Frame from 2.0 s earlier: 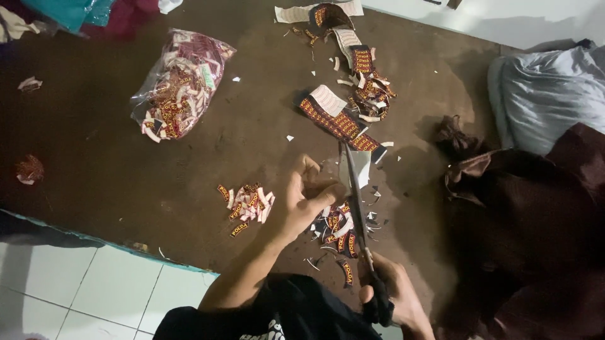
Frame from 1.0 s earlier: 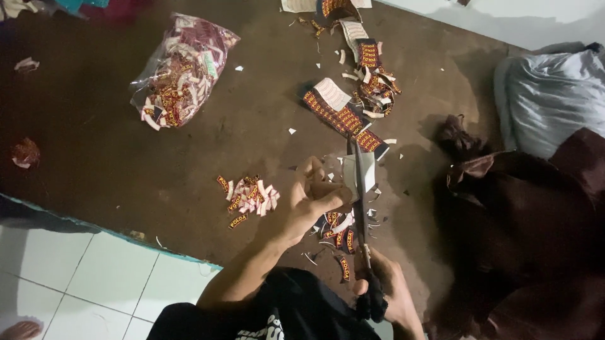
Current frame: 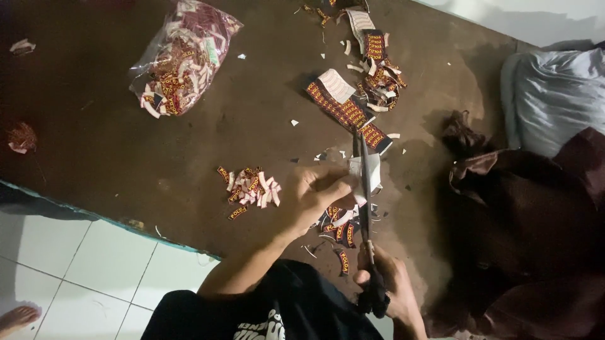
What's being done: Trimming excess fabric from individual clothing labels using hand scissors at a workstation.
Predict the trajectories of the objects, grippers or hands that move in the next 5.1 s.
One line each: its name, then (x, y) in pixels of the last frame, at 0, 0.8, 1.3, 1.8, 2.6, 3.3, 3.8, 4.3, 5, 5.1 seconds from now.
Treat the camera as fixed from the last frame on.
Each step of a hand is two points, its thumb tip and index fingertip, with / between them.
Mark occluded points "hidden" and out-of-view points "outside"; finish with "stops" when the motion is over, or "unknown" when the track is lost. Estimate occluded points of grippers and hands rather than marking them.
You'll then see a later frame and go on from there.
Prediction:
large black-handled scissors: (369, 231) (368, 233) (367, 235) (366, 236) (377, 234) (366, 242) (366, 240) (367, 241) (384, 229) (387, 232)
curved POLDA label with white back: (356, 191) (362, 197) (364, 204) (365, 203) (353, 170) (356, 182) (354, 180) (352, 181) (339, 174) (335, 165)
left hand: (351, 184)/(358, 179) (358, 190)/(365, 194) (357, 186)/(357, 199) (353, 187)/(360, 178) (346, 178)/(351, 172) (352, 185)/(355, 189) (349, 184)/(352, 187) (348, 186)/(352, 187) (332, 180)/(334, 166) (334, 185)/(341, 177)
right hand: (357, 272)/(368, 277) (355, 274)/(368, 278) (357, 280)/(362, 281) (356, 278)/(365, 279) (369, 279)/(368, 276) (363, 295)/(367, 288) (362, 289)/(369, 287) (361, 293)/(368, 288) (371, 266)/(372, 276) (374, 262)/(373, 270)

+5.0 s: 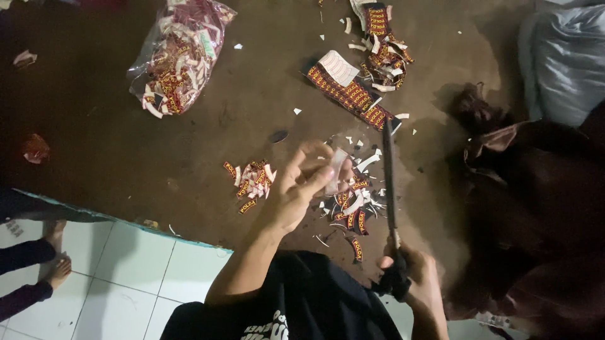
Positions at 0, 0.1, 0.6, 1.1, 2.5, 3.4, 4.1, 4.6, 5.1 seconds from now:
large black-handled scissors: (393, 219) (397, 221) (393, 253) (392, 254) (378, 236) (369, 262) (370, 251) (364, 254) (362, 254)
curved POLDA label with white back: (336, 170) (333, 160) (295, 165) (281, 199) (289, 193) stops
curved POLDA label with white back: hidden hidden (335, 186) (335, 186) (351, 180) (363, 206) (366, 191) (354, 192) (352, 191)
left hand: (333, 174)/(333, 159) (336, 178)/(342, 170) (303, 178)/(298, 153) (289, 204)/(285, 192) (350, 188)/(339, 184) (350, 216)/(349, 213) (360, 218)/(354, 202) (359, 209)/(356, 213) (354, 208)/(352, 211)
right hand: (380, 258)/(383, 267) (384, 253)/(384, 261) (380, 263)/(377, 276) (383, 266)/(384, 275) (365, 254)/(364, 264) (370, 298)/(369, 296) (366, 289)/(366, 291) (364, 290)/(361, 292) (358, 290)/(362, 292)

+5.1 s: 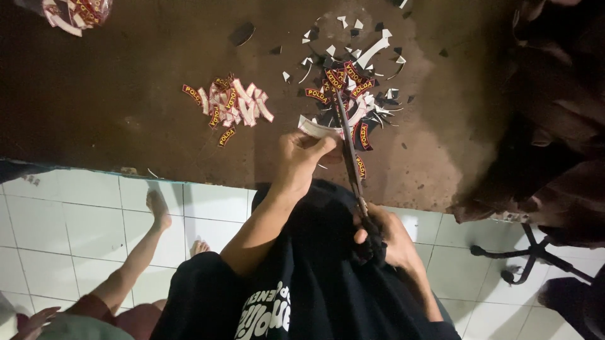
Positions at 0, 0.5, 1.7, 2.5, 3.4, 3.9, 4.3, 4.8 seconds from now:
curved POLDA label with white back: (320, 128) (321, 130) (316, 124) (337, 122) stops
right hand: (352, 235)/(359, 228) (351, 232)/(360, 230) (355, 229)/(367, 231) (377, 244)/(372, 237) (370, 238)/(377, 238) (366, 235)/(377, 235) (366, 238)/(368, 231) (357, 235)/(367, 232)

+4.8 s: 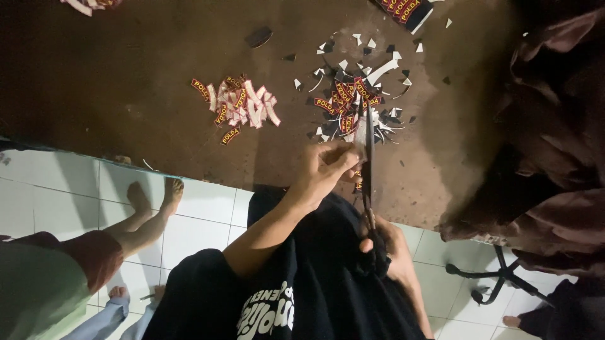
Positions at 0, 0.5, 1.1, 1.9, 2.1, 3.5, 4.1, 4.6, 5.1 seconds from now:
large black-handled scissors: (368, 194) (369, 192) (375, 196) (377, 194) (377, 193) (381, 210) (378, 201) (377, 201) (382, 194)
curved POLDA label with white back: (360, 138) (365, 144) (370, 151) (375, 157) (374, 157) (368, 151) (363, 149) (364, 148) (347, 140)
left hand: (359, 156)/(364, 151) (364, 158)/(370, 164) (366, 153)/(369, 155) (368, 159)/(376, 157) (368, 160)/(375, 156) (365, 154)/(367, 155) (359, 154)/(367, 152) (362, 151)/(365, 151) (347, 142)/(354, 136)
right hand: (366, 245)/(372, 242) (358, 233)/(367, 238) (366, 245)/(373, 240) (364, 236)/(372, 238) (363, 236)/(373, 238) (389, 264)/(382, 256) (378, 251)/(381, 249) (376, 248)/(380, 246) (376, 231)/(381, 242)

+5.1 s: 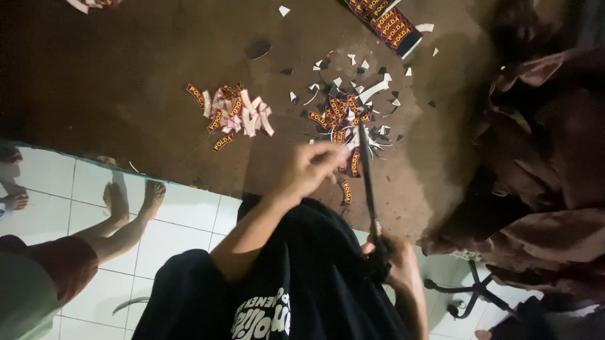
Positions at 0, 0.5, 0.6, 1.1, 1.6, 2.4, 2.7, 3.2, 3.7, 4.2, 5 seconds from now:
large black-handled scissors: (372, 208) (389, 205) (386, 205) (387, 212) (383, 214) (381, 210) (377, 210) (374, 206) (373, 217) (370, 218) (367, 214)
curved POLDA label with white back: (340, 154) (261, 129) stops
curved POLDA label with white back: (352, 147) (352, 147) (355, 146) (353, 145) (359, 142) (376, 149) (342, 143) (369, 158) (388, 173) (378, 175) (358, 165)
left hand: (342, 157)/(349, 151) (330, 145)/(332, 141) (346, 150)/(348, 146) (338, 137)/(341, 139) (343, 137)/(338, 143) (357, 146)/(358, 130) (334, 138)/(335, 132) (350, 139)/(353, 128) (357, 155)/(351, 142) (356, 161)/(355, 147) (349, 160)/(334, 143)
right hand: (365, 243)/(369, 254) (377, 230)/(373, 240) (374, 231)/(373, 246) (373, 234)/(371, 247) (372, 232)/(370, 251) (371, 230)/(370, 252) (368, 230)/(363, 250) (369, 251)/(363, 256) (380, 269)/(368, 259) (371, 270)/(370, 261) (366, 266)/(361, 258)

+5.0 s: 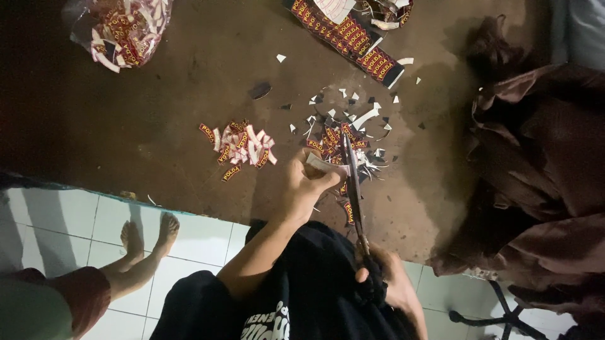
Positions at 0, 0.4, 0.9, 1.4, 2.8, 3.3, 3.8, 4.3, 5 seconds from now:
large black-handled scissors: (360, 225) (361, 224) (368, 217) (371, 232) (365, 232) (366, 230) (365, 232) (366, 230) (381, 220)
curved POLDA label with white back: (327, 165) (327, 165) (325, 150) (349, 164) (347, 175) (344, 176) stops
left hand: (338, 175)/(324, 162) (339, 176)/(322, 165) (339, 164)/(338, 164) (345, 171)/(347, 174) (343, 178)/(347, 183) (343, 178)/(347, 178) (342, 180)/(346, 179) (339, 180)/(343, 178) (342, 171)/(350, 163)
right hand: (360, 272)/(360, 269) (359, 268)/(364, 270) (360, 248)/(362, 264) (380, 280)/(368, 275) (369, 277)/(370, 276) (365, 275)/(369, 276) (371, 277)/(370, 277) (365, 274)/(371, 274) (371, 254)/(381, 268)

